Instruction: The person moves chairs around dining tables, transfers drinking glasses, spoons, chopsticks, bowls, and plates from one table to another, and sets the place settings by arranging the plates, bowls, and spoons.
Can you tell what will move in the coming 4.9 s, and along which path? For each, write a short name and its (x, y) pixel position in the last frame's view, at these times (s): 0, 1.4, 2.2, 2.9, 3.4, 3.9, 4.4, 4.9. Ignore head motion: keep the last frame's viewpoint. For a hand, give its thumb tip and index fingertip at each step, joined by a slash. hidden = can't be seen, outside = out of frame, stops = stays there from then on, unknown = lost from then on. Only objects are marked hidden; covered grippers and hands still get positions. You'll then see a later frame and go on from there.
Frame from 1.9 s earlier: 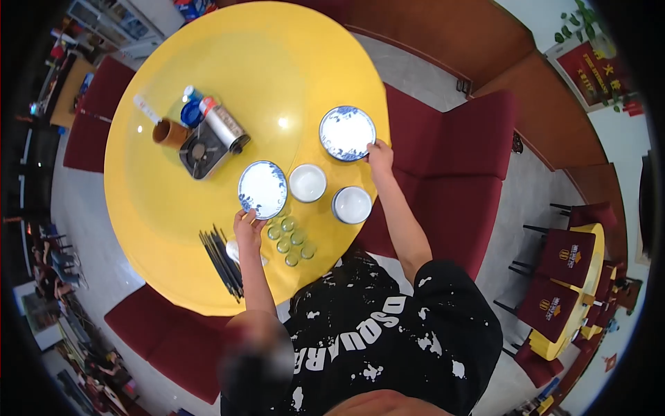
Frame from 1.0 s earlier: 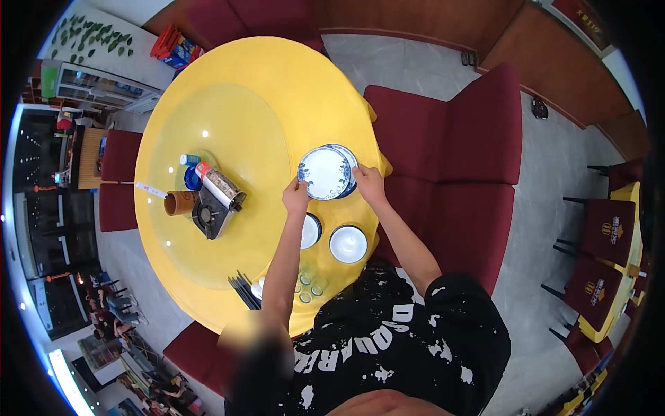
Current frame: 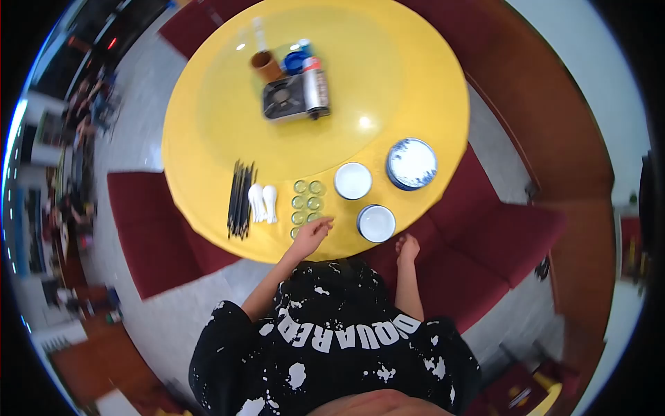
maroon covered chair: (484, 210) (484, 210) (484, 210) (484, 210) (492, 218) (493, 221) stops
maroon covered chair: (452, 268) (452, 268) (452, 268) (452, 268) (448, 283) (449, 282) (452, 276) (449, 274)
left hand: (326, 224)/(329, 217) (290, 309)/(292, 304) (464, 336)/(457, 316) (525, 292)/(519, 279) (529, 287)/(523, 277) (532, 284)/(524, 276) (533, 279)/(525, 271) (531, 276)/(523, 269)
right hand: (407, 232)/(404, 232) (357, 348)/(356, 346) (431, 367)/(429, 366) (532, 273)/(530, 276) (562, 211)/(559, 207) stops

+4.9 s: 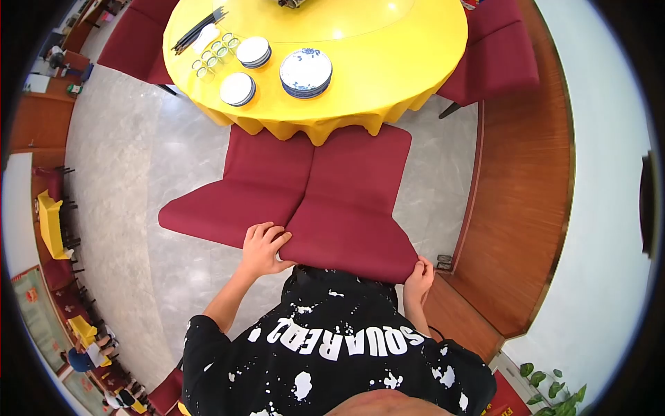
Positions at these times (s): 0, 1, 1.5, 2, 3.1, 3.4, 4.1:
maroon covered chair: (349, 208) (345, 198) (346, 196) (342, 195) (352, 197) stops
left hand: (296, 260)/(290, 236) (289, 257)/(281, 235) (287, 258)/(279, 235) (278, 256)/(272, 235) (302, 261)/(295, 231) (353, 242)/(346, 230) (534, 96)/(526, 86)
right hand: (421, 262)/(420, 257) (415, 249)/(415, 245) (416, 250)/(414, 247) (411, 254)/(407, 250) (438, 253)/(434, 243) (506, 211)/(501, 207) (549, 99)/(544, 97)

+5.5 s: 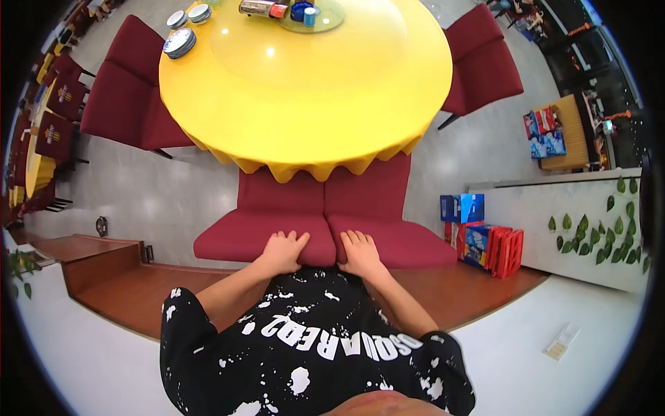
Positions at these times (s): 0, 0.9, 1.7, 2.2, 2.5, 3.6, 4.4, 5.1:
maroon covered chair: (275, 218) (277, 232) (274, 232) (274, 233) (275, 231) (274, 229) (281, 228) (281, 228)
left hand: (298, 263)/(307, 235) (310, 279)/(315, 250) (324, 282)/(329, 257) (310, 282)/(297, 266) (310, 284)/(299, 267) (321, 264)/(313, 252) (307, 261)/(307, 258) (308, 256)/(307, 253)
right hand: (345, 264)/(346, 234) (348, 272)/(343, 251) (339, 277)/(336, 253) (377, 279)/(377, 253) (378, 278)/(377, 253) (443, 252)/(444, 251) (434, 251)/(436, 254) (426, 247)/(426, 245)

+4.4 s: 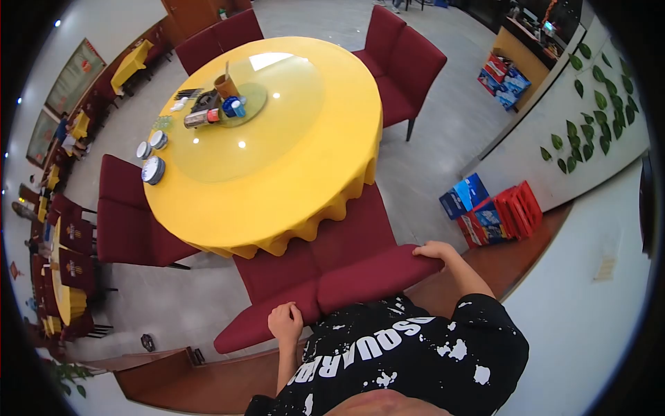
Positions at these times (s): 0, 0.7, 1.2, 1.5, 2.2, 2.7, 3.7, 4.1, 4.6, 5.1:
maroon covered chair: (400, 85) (400, 85) (400, 85) (400, 85) (400, 85) (400, 85) (405, 63) stops
left hand: (293, 307)/(293, 304) (293, 303)/(292, 301) (288, 304)/(283, 302) (350, 280)/(337, 283) (394, 211)/(384, 220) (414, 85)/(408, 88) (438, 37)/(429, 36) (424, 31)/(412, 29) (408, 18)/(396, 18) (409, 21)/(401, 20)
right hand: (414, 253)/(424, 255) (413, 253)/(420, 251) (410, 252)/(423, 250) (427, 226)/(426, 232) (457, 148)/(457, 153) (449, 71)/(446, 77) (402, 17)/(397, 14) (382, 6)/(380, 0) stops

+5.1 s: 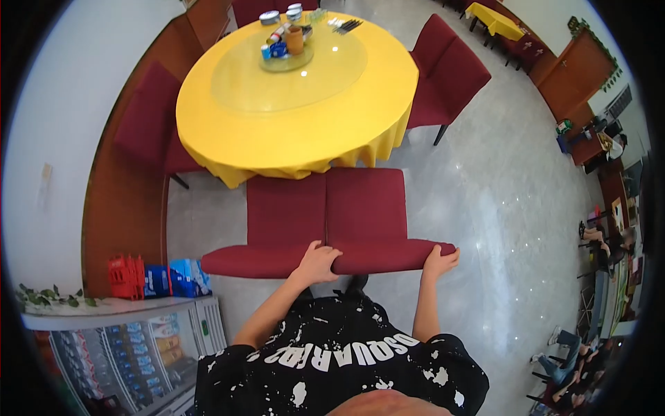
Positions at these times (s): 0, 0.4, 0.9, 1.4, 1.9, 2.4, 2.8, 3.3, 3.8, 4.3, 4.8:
left hand: (336, 277)/(340, 255) (338, 278)/(340, 256) (342, 278)/(349, 248) (339, 270)/(343, 244) (346, 267)/(344, 241) (346, 267)/(341, 241) (342, 270)/(339, 249) (339, 267)/(337, 243) (343, 269)/(341, 244) stops

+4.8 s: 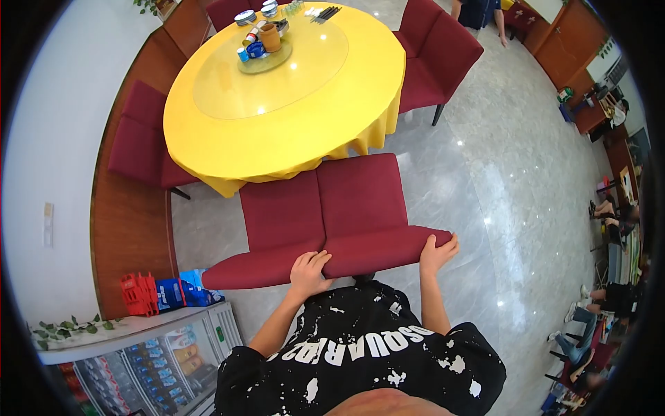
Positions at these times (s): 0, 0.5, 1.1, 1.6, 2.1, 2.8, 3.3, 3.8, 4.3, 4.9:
left hand: (335, 275)/(329, 255) (331, 276)/(326, 257) (328, 272)/(324, 256) (328, 274)/(328, 255) (326, 272)/(324, 251) (353, 270)/(326, 261) (455, 240)/(446, 239) (459, 92)/(453, 94) (474, 47)/(470, 53) (453, 14)/(442, 9)
right hand: (435, 237)/(456, 234) (433, 238)/(453, 234) (431, 235)/(451, 229) (431, 234)/(447, 231) (439, 227)/(437, 226) (478, 227)/(471, 230) (516, 189)/(513, 191) (534, 167)/(533, 169) (506, 78)/(505, 80) outside

